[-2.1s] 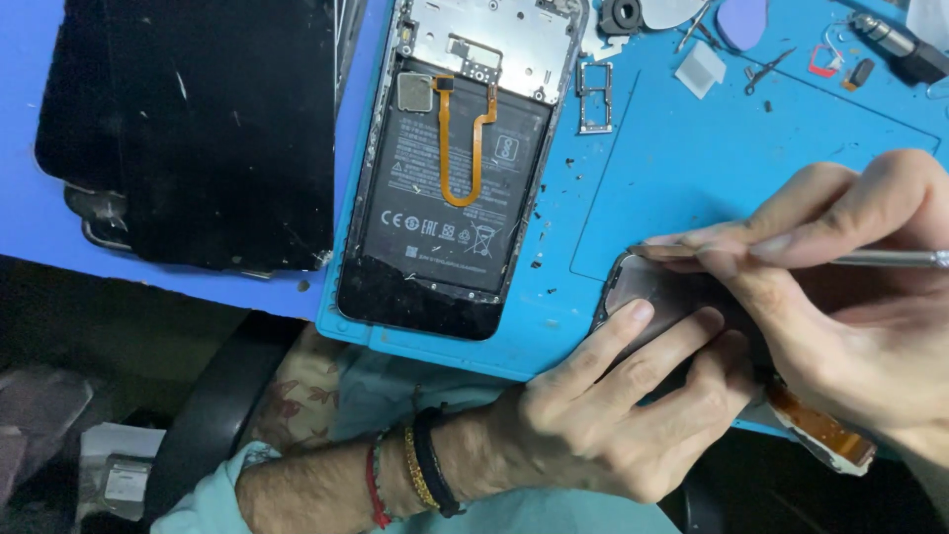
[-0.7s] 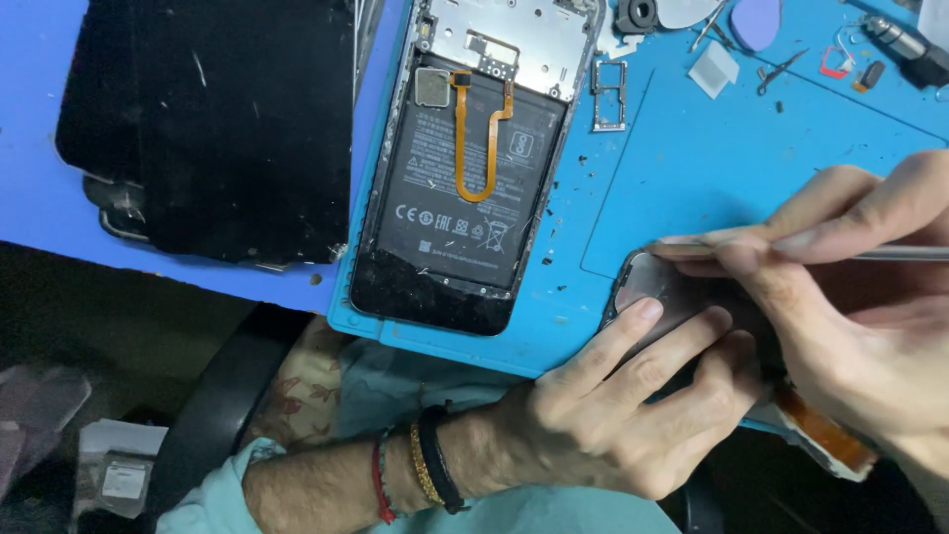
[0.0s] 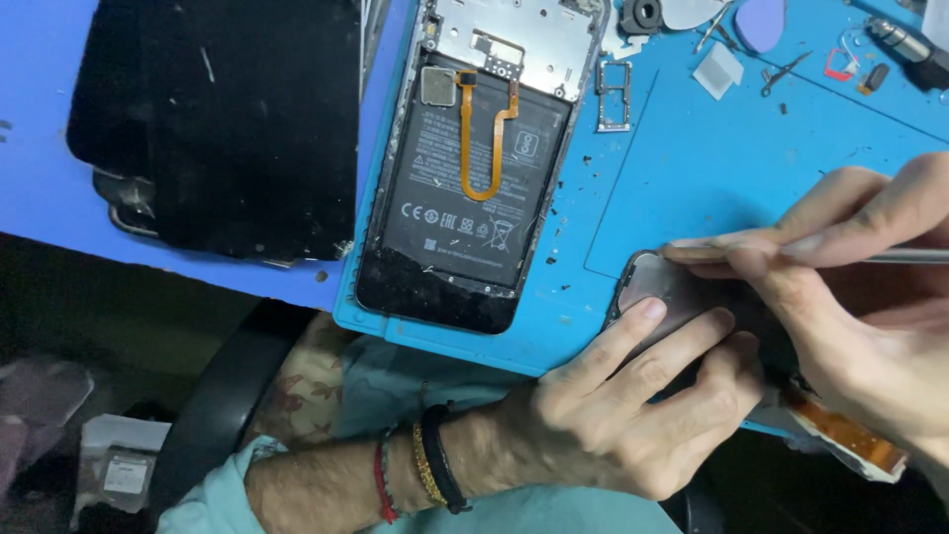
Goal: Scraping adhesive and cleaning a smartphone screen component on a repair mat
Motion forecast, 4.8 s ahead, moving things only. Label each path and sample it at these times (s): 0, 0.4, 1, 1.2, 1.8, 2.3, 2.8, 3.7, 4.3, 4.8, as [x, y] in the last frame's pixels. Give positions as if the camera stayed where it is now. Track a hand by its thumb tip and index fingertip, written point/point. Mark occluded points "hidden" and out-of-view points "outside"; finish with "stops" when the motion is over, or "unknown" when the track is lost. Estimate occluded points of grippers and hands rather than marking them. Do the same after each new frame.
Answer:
phone screen panel with orange flex cable: [721, 340] [716, 337] [719, 337] [717, 338] [754, 342] [709, 342] [699, 340] [688, 344] stops
metal spatula scraper tool: [863, 257] [857, 258] [863, 255] [865, 265] [942, 335] [830, 378] [833, 367] [810, 398] [803, 396] [819, 376]
left hand: [749, 395]/[766, 356] [750, 397]/[770, 352] [751, 399]/[771, 351] [751, 400]/[775, 353] [755, 442]/[765, 413] [693, 341]/[705, 313] [680, 337]/[698, 308] [675, 338]/[686, 312] [675, 343]/[688, 312] [676, 328]/[687, 310]
right hand: [743, 236]/[796, 254] [728, 242]/[808, 257] [729, 224]/[760, 279] [759, 241]/[805, 245] [890, 309]/[898, 301] [755, 315]/[719, 314] [748, 319]/[709, 296] [739, 369]/[729, 340] [727, 379]/[733, 340] [739, 329]/[719, 334]

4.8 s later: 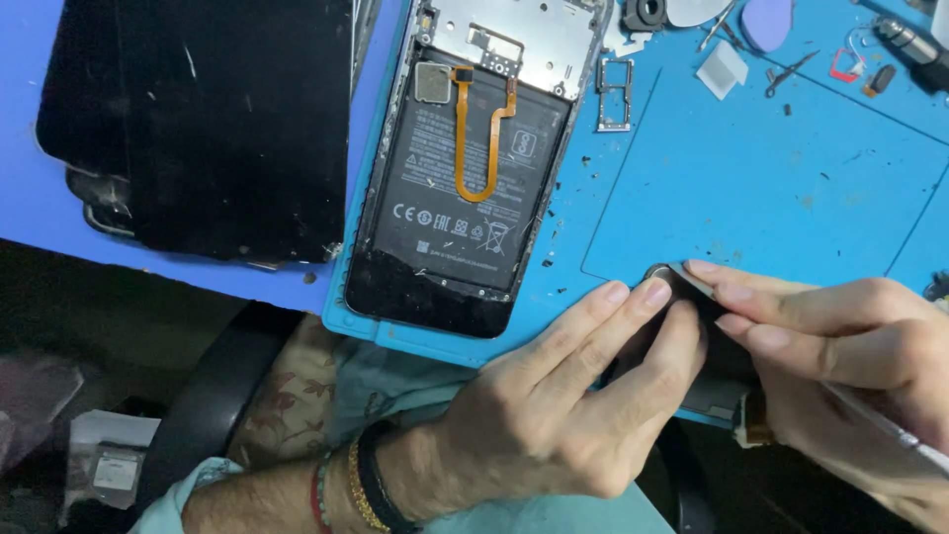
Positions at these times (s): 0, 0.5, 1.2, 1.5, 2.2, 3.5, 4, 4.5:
phone screen panel with orange flex cable: [697, 353] [710, 355] [714, 355] [732, 359] [729, 365] [737, 345] stops
metal spatula scraper tool: [823, 384] [855, 374] [853, 347] [812, 342] [709, 329] hidden outside outside
left hand: [682, 337]/[693, 317] [685, 324]/[694, 316] [678, 344]/[692, 317] [681, 341]/[697, 329] [658, 395]/[693, 333] [710, 419]/[702, 355] [830, 461]/outside [769, 450]/outside
right hand: [742, 335]/[722, 339] [758, 309]/[730, 300] [761, 300]/[745, 333] [850, 413]/[856, 222] [730, 314]/[687, 258] outside/[933, 305] outside outside

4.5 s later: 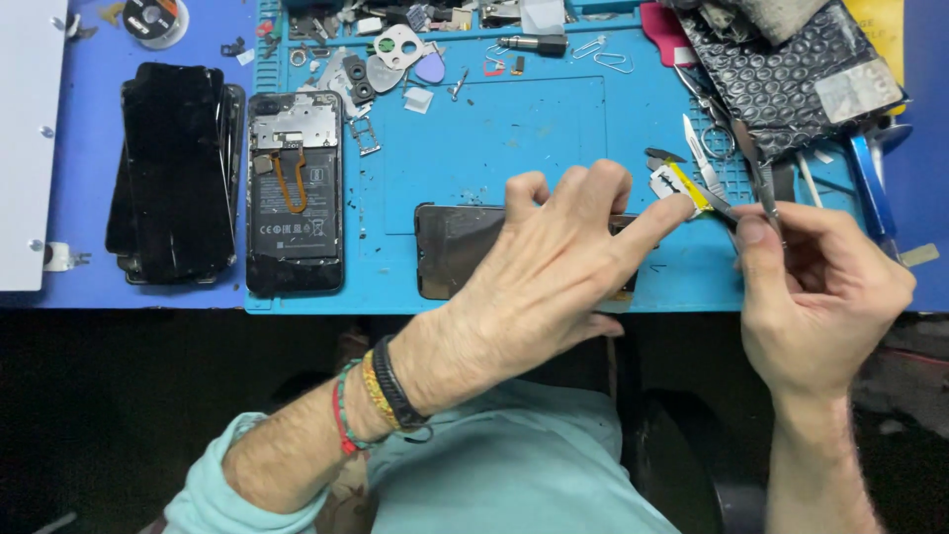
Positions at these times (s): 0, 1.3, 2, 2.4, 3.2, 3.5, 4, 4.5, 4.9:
phone screen panel with orange flex cable: [522, 254] [455, 309] [457, 309] [451, 300] [452, 302] [451, 303] [450, 304] [444, 302] [458, 318]
metal spatula scraper tool: [771, 215] [593, 239] [551, 213] [533, 220] [542, 210] [535, 211] [521, 219] [563, 228] [706, 259]
left hand: [603, 335]/[679, 206] [481, 342]/[501, 337] [445, 359]/[490, 353] [465, 347]/[483, 351] [450, 335]/[484, 339] [449, 335]/[480, 342] [446, 338]/[483, 342] [452, 327]/[475, 346] [470, 379]/[500, 369]
right hand: [754, 211]/[758, 212] [538, 226]/[536, 238] [507, 223]/[520, 232] [511, 222]/[523, 235] [498, 216]/[508, 235] [503, 216]/[508, 235] [513, 221]/[517, 231] [549, 245]/[547, 259] [654, 269]/[659, 245]

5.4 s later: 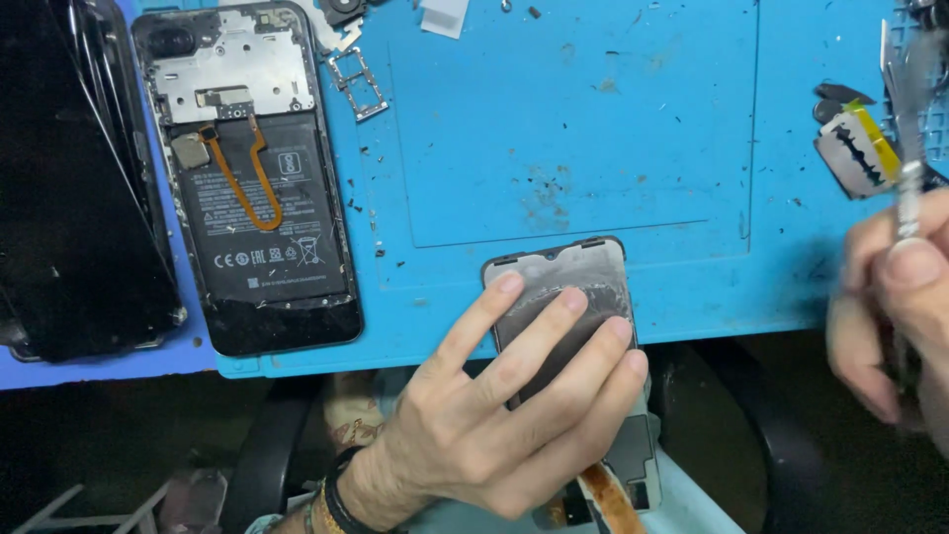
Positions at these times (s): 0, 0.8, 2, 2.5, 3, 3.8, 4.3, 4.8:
phone screen panel with orange flex cable: [575, 378] [590, 331] [578, 320] [579, 323] [585, 329] [586, 332] [584, 331] [578, 334]
metal spatula scraper tool: [908, 230] [916, 261] [784, 319] [777, 328] [785, 340] [777, 317] [821, 314] [807, 304]
left hand: [613, 386]/[638, 364] [631, 321]/[649, 284] [626, 295]/[624, 269] [628, 293]/[626, 270] [629, 295]/[631, 270] [627, 300]/[634, 273] [623, 296]/[633, 273] [632, 302]/[628, 277]
right hand: [891, 241]/[849, 277] [876, 251]/[821, 238] [696, 272]/[679, 262] [686, 274]/[677, 254] [697, 295]/[682, 250] [687, 260]/[699, 269] [709, 251]/[700, 214] [696, 250]/[686, 227]

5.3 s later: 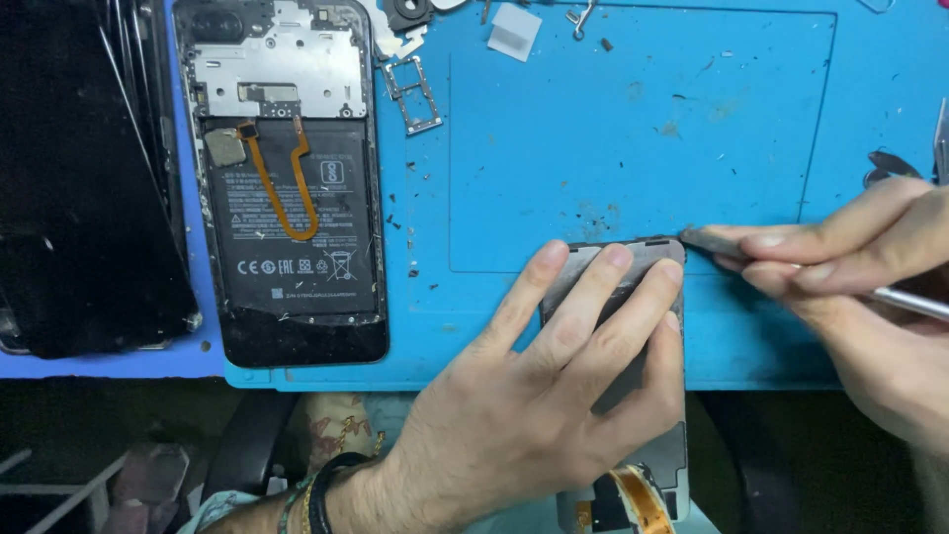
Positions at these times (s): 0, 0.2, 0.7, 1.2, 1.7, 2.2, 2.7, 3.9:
phone screen panel with orange flex cable: [615, 383] [596, 387] [605, 378] [594, 371] stops
metal spatula scraper tool: [860, 288] [887, 302] [881, 254] [878, 262] [876, 249] [884, 259] [889, 262] [875, 251]
left hand: [659, 340]/[669, 324] [635, 391]/[668, 360] [642, 356]/[669, 336] [632, 349]/[676, 309] [641, 359]/[680, 309] [639, 355]/[680, 307] [639, 353]/[678, 311] [633, 346]/[679, 311]
right hand: [750, 269]/[802, 282] [800, 278]/[789, 273] [757, 229]/[824, 233] [758, 235]/[827, 239] [747, 220]/[826, 229] [759, 234]/[839, 237] [767, 239]/[854, 240] [752, 225]/[802, 249]

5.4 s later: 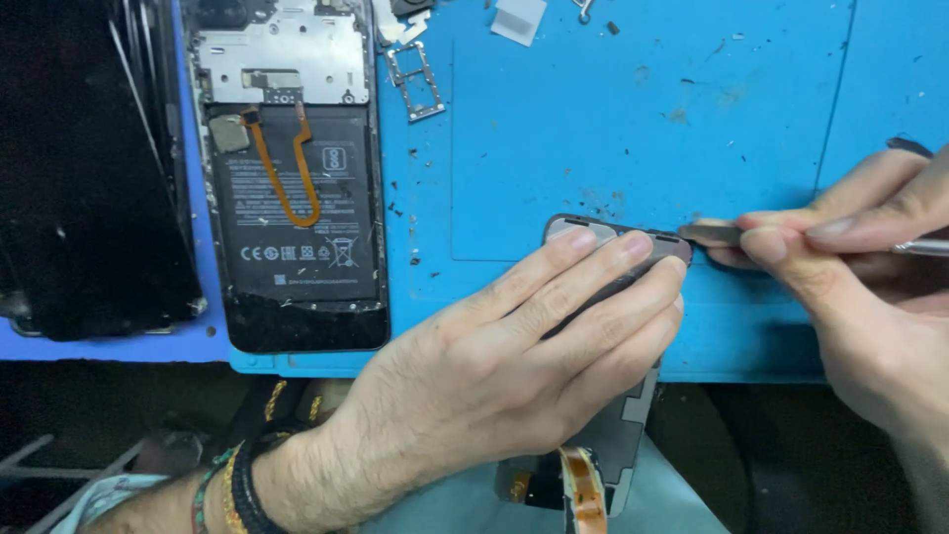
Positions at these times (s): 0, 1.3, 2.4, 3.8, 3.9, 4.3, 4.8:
phone screen panel with orange flex cable: [593, 365] [591, 364] [596, 373] [599, 400] [600, 396] [609, 394] [606, 390]
metal spatula scraper tool: [875, 243] [872, 241] [930, 200] [816, 253] [844, 237] outside [805, 234]
left hand: [633, 345]/[677, 303] [634, 344]/[673, 298] [628, 368]/[680, 305] [617, 395]/[695, 347] [613, 387]/[696, 350] [619, 384]/[696, 346] [625, 396]/[704, 356]
right hand: [748, 215]/[814, 236] [740, 211]/[805, 248] [910, 192]/[874, 177] [742, 237]/[748, 249] [772, 216]/[774, 249] [891, 185]/[881, 266] [684, 284]/[679, 256]

